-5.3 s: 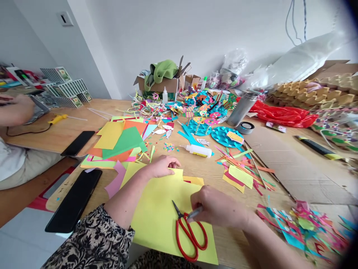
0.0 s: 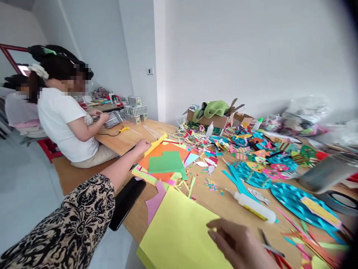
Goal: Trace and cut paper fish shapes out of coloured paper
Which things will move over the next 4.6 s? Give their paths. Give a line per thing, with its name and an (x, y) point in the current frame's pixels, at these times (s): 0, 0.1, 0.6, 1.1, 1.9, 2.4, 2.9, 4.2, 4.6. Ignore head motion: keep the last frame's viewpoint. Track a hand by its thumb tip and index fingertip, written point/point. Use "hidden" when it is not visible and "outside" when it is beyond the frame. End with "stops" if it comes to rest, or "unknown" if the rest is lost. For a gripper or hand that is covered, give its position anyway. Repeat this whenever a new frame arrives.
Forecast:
grey pen: (272, 250) (272, 250) (272, 250) (272, 250) (276, 252) (279, 253) (253, 243) (285, 248) (284, 248)
green paper sheet: (167, 164) (167, 164) (166, 164) (181, 150) (216, 212) (205, 243) (190, 244) (196, 239) (198, 260)
small golden-yellow paper: (156, 144) (153, 143) (142, 142) (142, 142) (157, 154) stops
left hand: (152, 146)/(150, 144) (150, 144)/(148, 142) (136, 138)/(137, 135) (153, 152)/(153, 147) (200, 196)/(197, 189) (191, 220)/(189, 213) (180, 223)/(178, 215) (181, 228)/(184, 214) (177, 228)/(187, 218)
right hand: (204, 219)/(202, 222) (195, 197)/(194, 201) (176, 159)/(179, 156) (190, 148)/(192, 149) (245, 227)/(246, 236) (268, 235)/(258, 236) (264, 231)/(261, 235) (268, 233)/(268, 234) (268, 233)/(268, 235)

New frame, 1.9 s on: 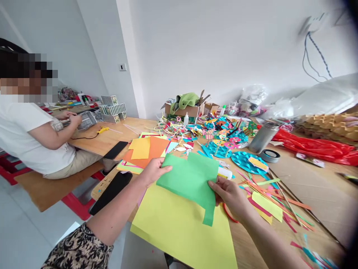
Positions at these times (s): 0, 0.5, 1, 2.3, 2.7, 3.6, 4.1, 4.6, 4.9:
grey pen: (225, 190) (226, 190) (216, 193) (232, 188) (232, 189) (231, 191) (230, 193) (228, 193) (227, 193)
green paper sheet: (190, 179) (187, 204) (177, 210) (182, 207) (185, 221) (188, 227) (188, 222) stops
left hand: (175, 169)/(175, 165) (170, 187)/(170, 185) (163, 194)/(163, 191) (165, 198)/(167, 188) (162, 200)/(170, 191) (181, 192)/(192, 183) (186, 191)/(191, 181) (192, 222)/(193, 192) (195, 220)/(197, 193)
right hand: (207, 181)/(210, 188) (221, 182)/(218, 187) (223, 183)/(222, 187) (224, 183)/(225, 185) (224, 183)/(225, 186) (223, 185)/(223, 187) (222, 186)/(222, 188) stops

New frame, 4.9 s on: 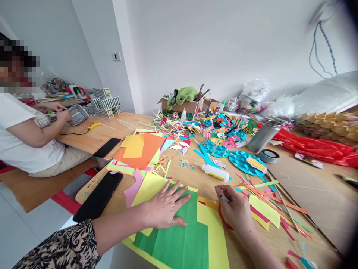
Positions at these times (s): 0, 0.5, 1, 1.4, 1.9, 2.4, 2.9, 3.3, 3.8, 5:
grey pen: (224, 198) (240, 197) (246, 199) (241, 198) (237, 200) (247, 199) (227, 215) (231, 209) (228, 207) (238, 191)
white paper fish template: (183, 144) (183, 144) (183, 144) (183, 144) (183, 144) (183, 144) (183, 144) (183, 144) hidden (188, 189)
left hand: (188, 227)/(192, 197) (190, 191)/(193, 174) (207, 185)/(210, 183) (206, 189)/(210, 193) (201, 189)/(202, 190) (182, 153)/(181, 159) (171, 150)/(173, 146) (184, 148)/(183, 145) (188, 147)/(188, 144) (188, 188)/(194, 181)
right hand: (216, 190)/(216, 192) (227, 186)/(223, 188) (240, 182)/(226, 184) (234, 183)/(221, 186) (233, 184)/(220, 187) (247, 181)/(231, 185) (218, 197)/(201, 209) (222, 192)/(204, 202) (222, 191)/(206, 203) (221, 183)/(214, 192)

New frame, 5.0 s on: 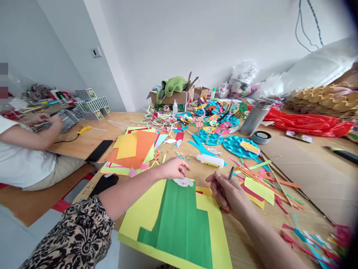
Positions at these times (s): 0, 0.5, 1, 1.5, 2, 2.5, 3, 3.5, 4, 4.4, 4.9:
grey pen: (230, 176) (226, 180) (225, 179) (216, 183) (206, 183) (216, 184) (209, 196) (207, 195) (198, 194) (190, 190) (203, 184)
white paper fish template: (183, 182) (187, 187) (191, 179) (193, 187) (188, 188) (187, 188) (187, 188) (187, 189) (187, 188) (186, 189) (196, 181)
left hand: (184, 180)/(189, 172) (183, 184)/(190, 179) (185, 177)/(193, 176) (185, 181)/(190, 178) (179, 187)/(184, 192) (194, 220)/(191, 200) (192, 219)/(188, 197) (201, 224)/(192, 196) (206, 244)/(195, 207) (212, 267)/(196, 226) (214, 267)/(197, 237)
right hand: (214, 171)/(208, 181) (210, 174)/(206, 183) (209, 174)/(205, 187) (198, 185)/(202, 195) (195, 186)/(194, 191) (203, 181)/(200, 186) (201, 195)/(198, 201) (200, 194)/(201, 202) (196, 192)/(191, 188) (189, 192)/(190, 188) (199, 184)/(199, 180)

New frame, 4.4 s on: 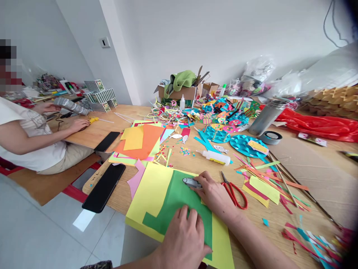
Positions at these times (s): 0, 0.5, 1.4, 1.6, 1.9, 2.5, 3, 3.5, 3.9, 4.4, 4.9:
grey pen: (195, 184) (209, 179) (217, 176) (218, 176) (219, 175) (218, 176) (219, 177) (218, 177) (218, 177) (218, 175) (240, 169)
green paper sheet: (178, 205) (178, 205) (178, 205) (178, 205) (178, 205) (178, 205) (178, 205) (182, 209) (182, 209) (184, 207) (167, 189)
white paper fish template: (191, 182) (202, 175) (207, 171) (207, 171) (209, 169) (208, 171) (208, 171) (208, 172) (207, 171) (208, 170) (200, 182)
left hand: (213, 254)/(199, 217) (215, 255)/(200, 227) (207, 232)/(208, 231) (207, 233)/(210, 235) (201, 210)/(189, 202) (178, 197)/(170, 184) (175, 191)/(170, 188) (176, 181)/(173, 169) (174, 182)/(178, 174) (176, 179)/(178, 173) (182, 174)/(197, 181)
right hand: (194, 185)/(194, 182) (205, 178)/(205, 175) (210, 177)/(209, 174) (211, 177)/(209, 174) (212, 176)/(211, 173) (211, 177)/(210, 173) (212, 177)/(210, 173) (212, 177)/(210, 173) (211, 177)/(210, 174) (212, 177)/(210, 173) (225, 166)/(223, 166)

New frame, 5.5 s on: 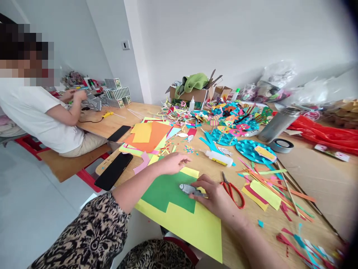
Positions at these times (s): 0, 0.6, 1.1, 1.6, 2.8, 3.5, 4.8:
grey pen: (199, 194) (197, 194) (194, 201) (194, 200) (195, 198) (193, 197) (231, 171)
white paper fish template: (189, 189) (181, 197) (181, 198) (181, 199) (183, 201) stops
left hand: (183, 166)/(192, 163) (163, 205)/(176, 203) (162, 204)/(176, 197) (161, 206)/(175, 190) (164, 210)/(179, 196) (181, 221)/(186, 204) (186, 218)/(186, 202)
right hand: (193, 192)/(191, 187) (191, 192)/(188, 189) (190, 201)/(181, 194) (189, 201)/(182, 196) (190, 200)/(183, 198) (191, 201)/(185, 201) (216, 172)/(209, 178)

